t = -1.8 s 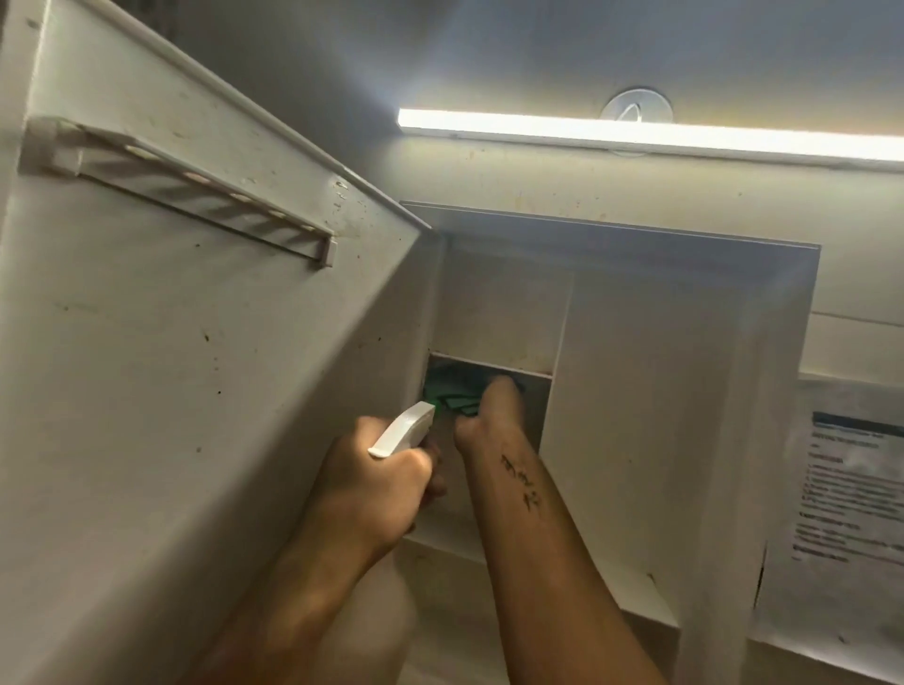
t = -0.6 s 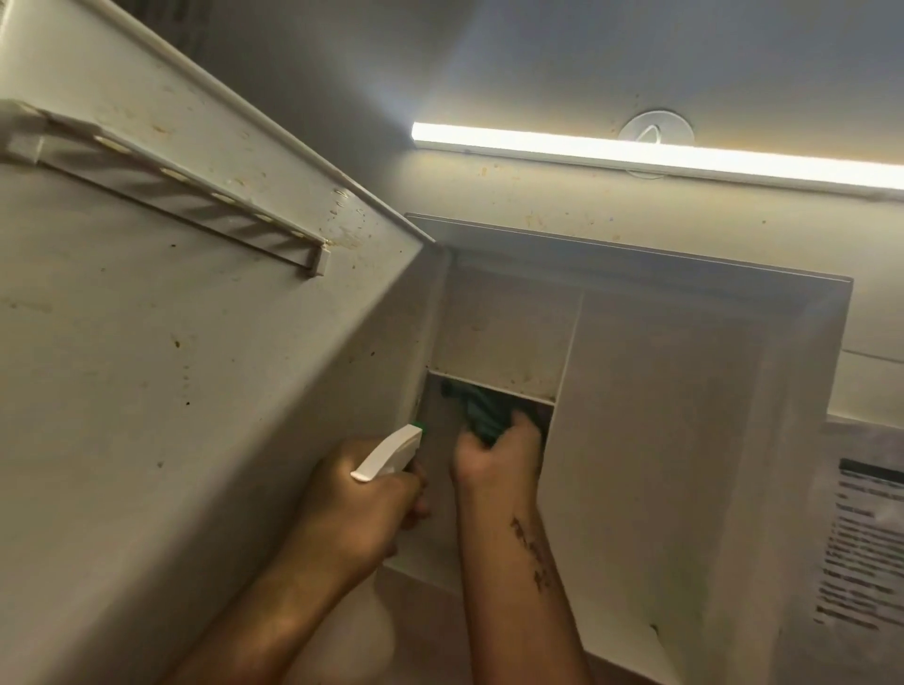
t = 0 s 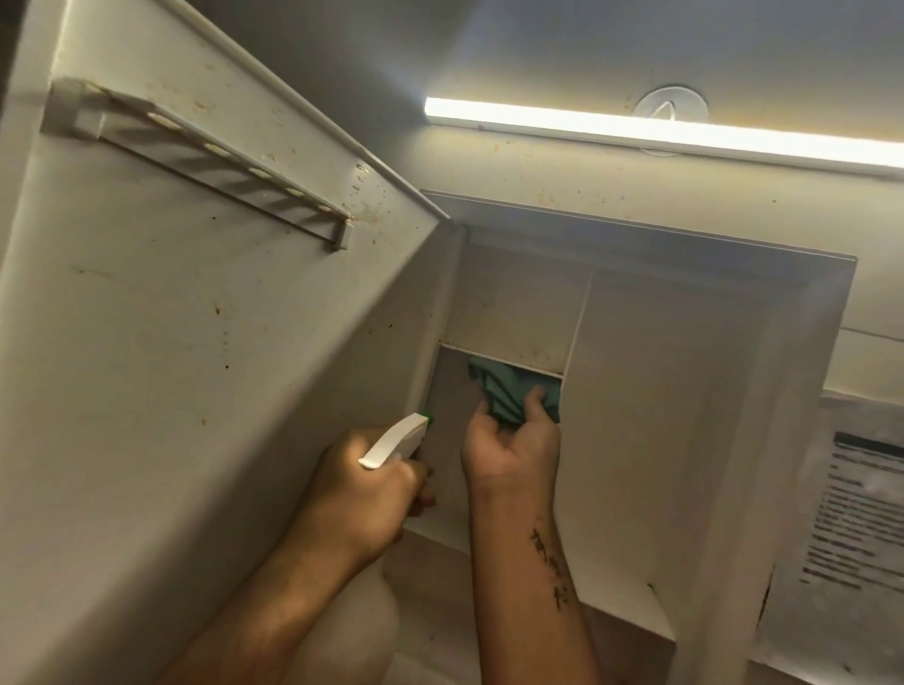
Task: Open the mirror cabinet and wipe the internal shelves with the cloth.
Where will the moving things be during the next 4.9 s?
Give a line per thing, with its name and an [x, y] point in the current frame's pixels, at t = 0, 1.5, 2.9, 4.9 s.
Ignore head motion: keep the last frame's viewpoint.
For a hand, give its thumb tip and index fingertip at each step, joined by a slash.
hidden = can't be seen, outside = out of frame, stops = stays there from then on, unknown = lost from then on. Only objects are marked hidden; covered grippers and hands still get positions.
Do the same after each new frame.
translucent spray bottle with green nozzle: [356, 593] [333, 416] [331, 402] [350, 395]
green cloth: [511, 390] [604, 307] [465, 334] [541, 356]
left hand: [408, 469]/[424, 462] [430, 331]/[462, 331] [424, 303]/[450, 311] [444, 293]/[469, 304]
right hand: [532, 380]/[526, 374] [626, 302]/[607, 281] [472, 328]/[476, 330] [551, 350]/[550, 358]

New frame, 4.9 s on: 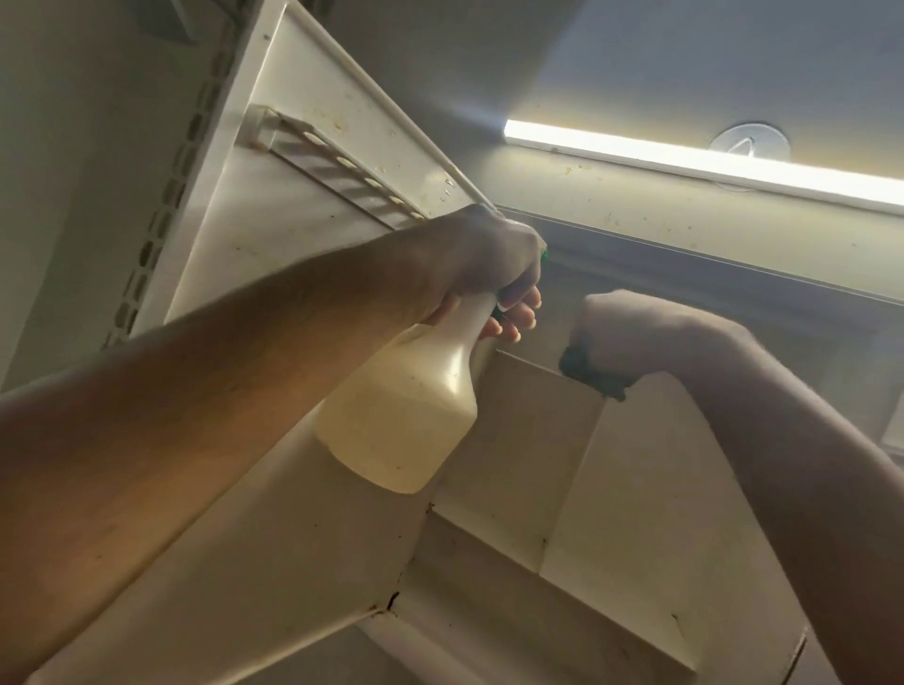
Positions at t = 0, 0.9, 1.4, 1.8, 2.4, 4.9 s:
translucent spray bottle with green nozzle: [417, 379] [465, 421] [454, 409] [434, 411] [443, 402] [439, 397]
green cloth: [590, 370] [728, 347] [634, 291] [578, 315] [533, 343] hidden
left hand: [510, 299]/[532, 311] [539, 334]/[553, 353] [536, 299]/[552, 319] [518, 285]/[532, 313] [521, 281]/[541, 310] [518, 272]/[535, 297]
right hand: [601, 365]/[600, 372] [766, 340]/[722, 302] [652, 293]/[634, 265] [584, 315]/[579, 319] [538, 342]/[523, 347] unknown

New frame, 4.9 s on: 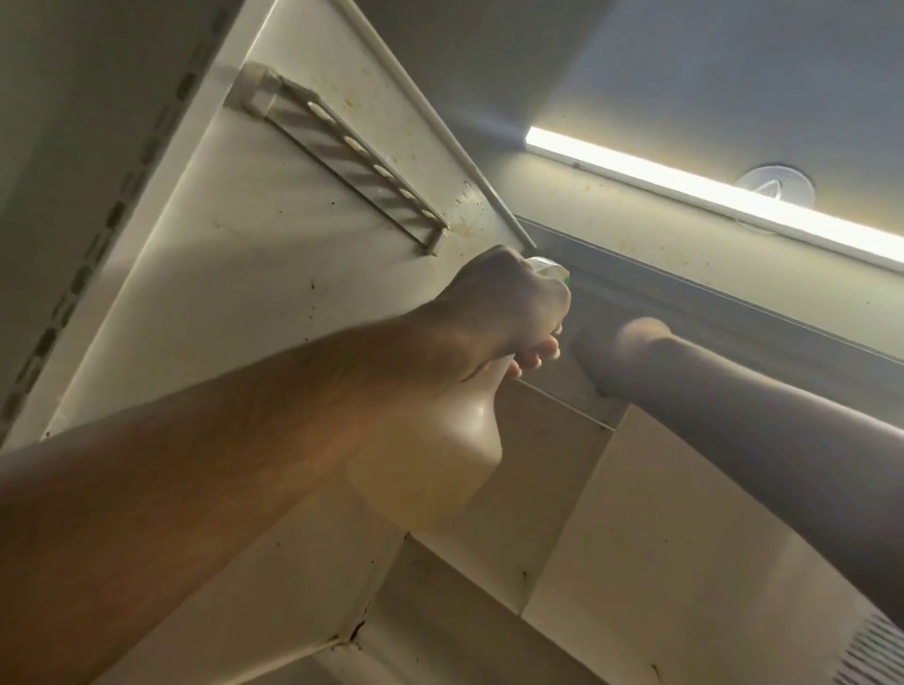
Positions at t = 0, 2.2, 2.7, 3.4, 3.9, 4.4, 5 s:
translucent spray bottle with green nozzle: [442, 424] [435, 474] [448, 461] [452, 471] [434, 461] [400, 428] [437, 389]
green cloth: hidden hidden hidden [597, 368] [592, 400] [635, 380] [643, 403]
left hand: [544, 294]/[561, 324] [544, 337]/[560, 370] [554, 325]/[569, 357] [559, 329]/[575, 362] [540, 326]/[552, 351] [520, 337]/[523, 331] [555, 335]/[550, 334]

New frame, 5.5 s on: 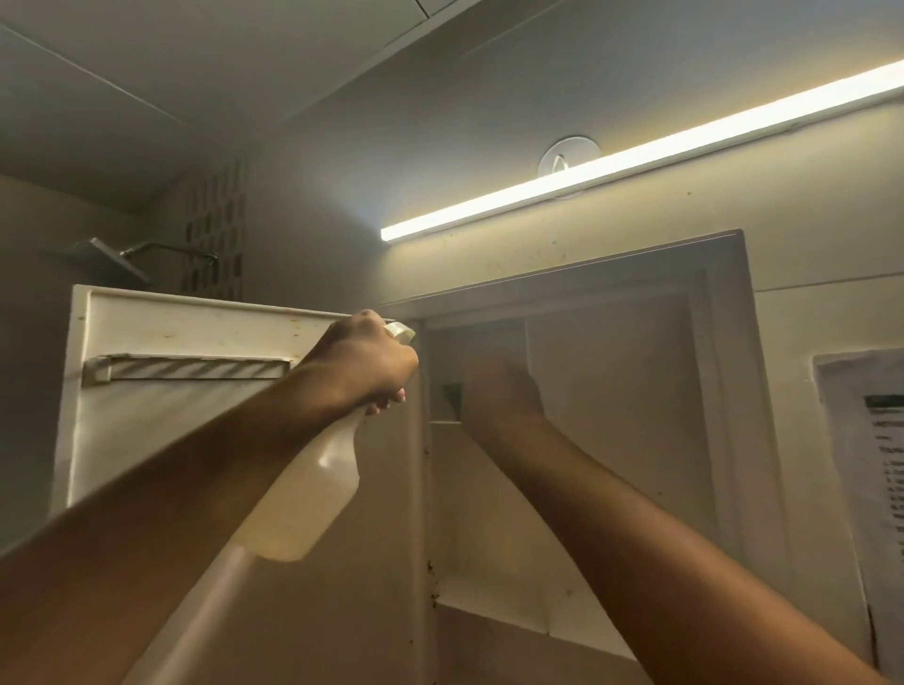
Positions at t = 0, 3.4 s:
translucent spray bottle with green nozzle: [316, 469] [314, 489]
left hand: [392, 361]/[401, 376] [374, 373]/[385, 388]
right hand: [477, 387]/[473, 386] [430, 380]/[426, 379]

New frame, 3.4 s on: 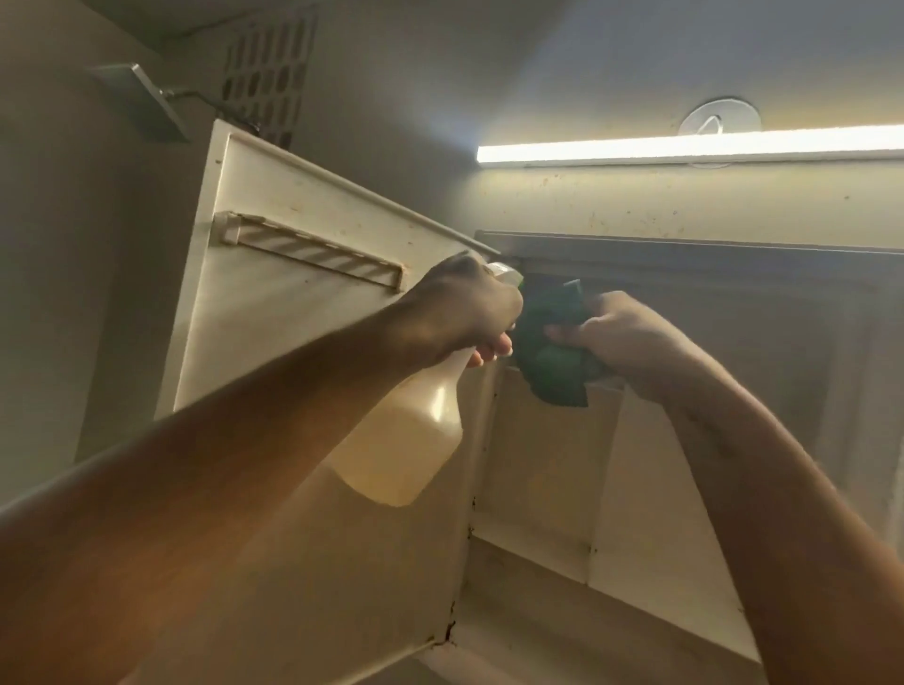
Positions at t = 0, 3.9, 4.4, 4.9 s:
translucent spray bottle with green nozzle: [417, 410] [369, 473] [368, 461] [394, 472]
green cloth: [554, 343] [551, 301] [574, 308] [605, 318]
left hand: [501, 305]/[514, 324] [466, 370]/[480, 375] [458, 356]/[478, 371] [472, 385]/[492, 382]

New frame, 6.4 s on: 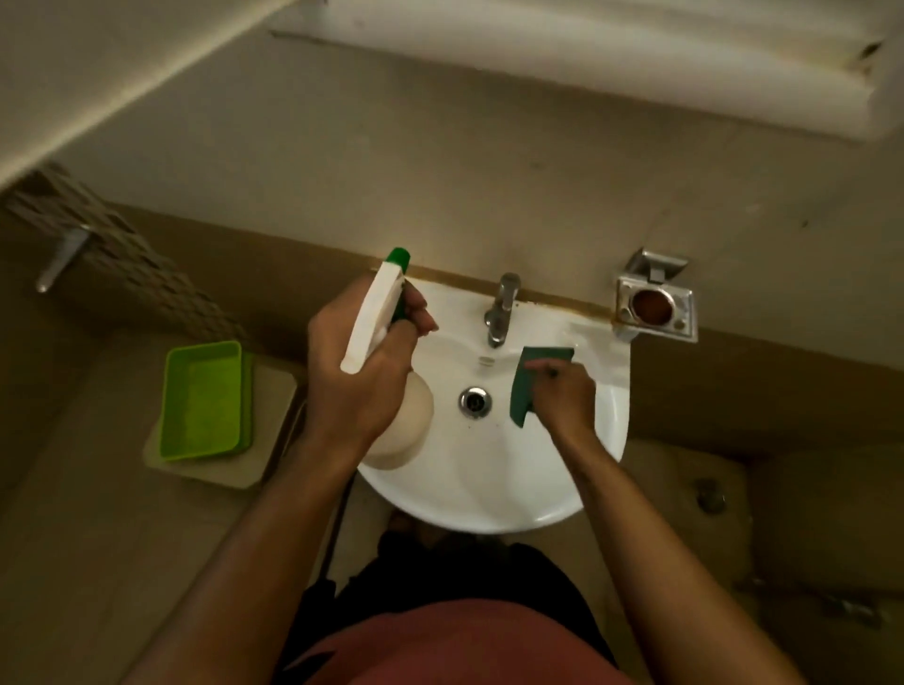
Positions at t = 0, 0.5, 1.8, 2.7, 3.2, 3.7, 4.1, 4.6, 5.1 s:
translucent spray bottle with green nozzle: [391, 381] [389, 394] [366, 403] [363, 391] [362, 401] [366, 403] [373, 398] stops
green cloth: [534, 379] [524, 335] [502, 359] [499, 356] [502, 361] [521, 402] [520, 380] [506, 372] [516, 385]
left hand: [411, 315]/[425, 308] [398, 329]/[419, 316] [382, 337]/[399, 332] [378, 332]/[395, 327] [372, 339]/[392, 331] [378, 338]/[401, 327] [390, 338]/[408, 333] [385, 341]/[404, 333] [389, 335]/[409, 327]
right hand: [540, 371]/[522, 367] [506, 286]/[535, 294] [517, 355]/[509, 347] [509, 353]/[509, 347] [499, 356]/[506, 350] [518, 401]/[512, 385] [485, 383]/[504, 387] [484, 359]/[504, 393] [508, 392]/[522, 403]

